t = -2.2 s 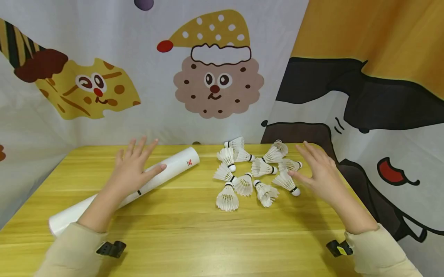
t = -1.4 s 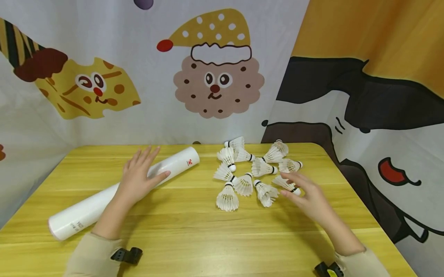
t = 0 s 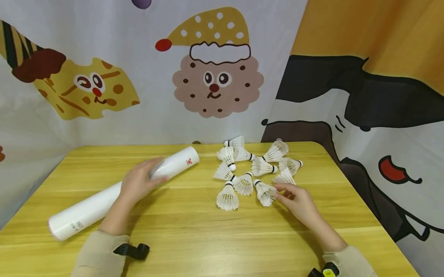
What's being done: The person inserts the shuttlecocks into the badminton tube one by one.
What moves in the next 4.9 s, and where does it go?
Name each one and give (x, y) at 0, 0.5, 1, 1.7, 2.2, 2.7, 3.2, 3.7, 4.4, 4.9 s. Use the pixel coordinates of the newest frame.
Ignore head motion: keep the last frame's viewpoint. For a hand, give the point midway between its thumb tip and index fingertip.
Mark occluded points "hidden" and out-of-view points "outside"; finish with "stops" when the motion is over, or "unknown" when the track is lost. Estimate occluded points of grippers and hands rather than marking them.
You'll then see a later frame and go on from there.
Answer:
white badminton tube: (126, 193) (126, 193) (126, 193) (123, 193) (125, 193) (132, 194) (139, 196) (146, 197) (151, 198) (154, 199)
white feather shuttlecock: (265, 192) (264, 192) (265, 193) (270, 194) (274, 185) (269, 172) (259, 166) (247, 168) (235, 171) (234, 176)
left hand: (166, 169) (165, 171) (164, 172) (162, 173) (164, 176) (169, 182) (175, 187) (181, 191) (185, 194) (185, 196)
right hand: (276, 192) (274, 191) (276, 191) (281, 189) (286, 180) (284, 167) (274, 162) (261, 162) (243, 166) (236, 170)

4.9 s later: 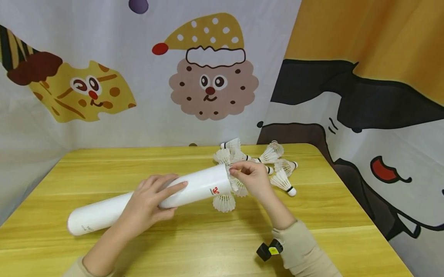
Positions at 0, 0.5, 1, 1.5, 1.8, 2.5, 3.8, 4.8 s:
white feather shuttlecock: (239, 188) (239, 188) (239, 188) (239, 188) (239, 188) (239, 188) (241, 186) (250, 174)
right hand: (232, 171) (229, 174) (226, 180) (225, 177) (229, 173) (240, 173) (244, 180) (257, 165)

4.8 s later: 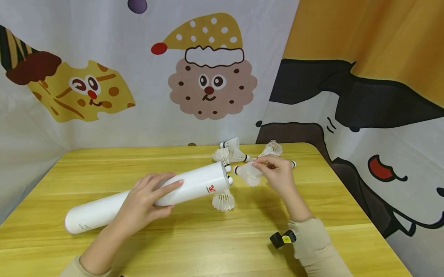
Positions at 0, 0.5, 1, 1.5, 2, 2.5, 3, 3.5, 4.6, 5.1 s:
white feather shuttlecock: (248, 173) (248, 171) (241, 178) (236, 182) (234, 184) hidden hidden hidden hidden hidden
right hand: (256, 164) (260, 162) (249, 167) (237, 172) (231, 177) (226, 183) (230, 178) (237, 176) (289, 162) (292, 164)

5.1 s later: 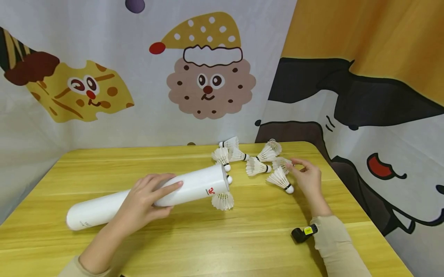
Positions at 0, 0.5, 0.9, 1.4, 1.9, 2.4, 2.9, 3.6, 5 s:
white feather shuttlecock: (282, 165) (281, 164) (283, 166) (289, 166) (286, 161) (279, 157) (265, 164) (243, 180) (231, 187)
right hand: (291, 163) (289, 164) (294, 165) (300, 162) (299, 158) (293, 154) (279, 159) (256, 172) (230, 178)

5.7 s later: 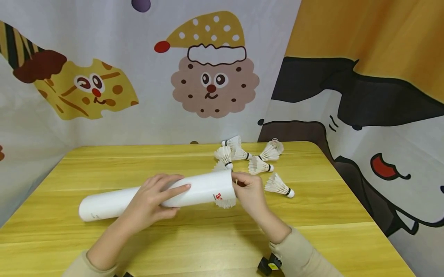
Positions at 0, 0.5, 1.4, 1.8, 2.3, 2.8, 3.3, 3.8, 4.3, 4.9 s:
white feather shuttlecock: (279, 185) (279, 185) (279, 185) (279, 185) (277, 189) (280, 189) (277, 190) (273, 177) (262, 164) (235, 178)
right hand: (228, 178) (232, 175) (273, 167) (276, 172) (277, 177) (284, 177) (288, 180) (287, 169) (283, 160) (257, 176)

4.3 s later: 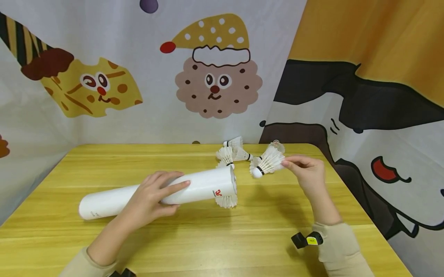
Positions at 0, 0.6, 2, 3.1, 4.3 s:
white feather shuttlecock: (268, 162) (247, 169) hidden hidden hidden
right hand: (285, 161) (259, 176) (236, 193) (259, 167) (260, 162)

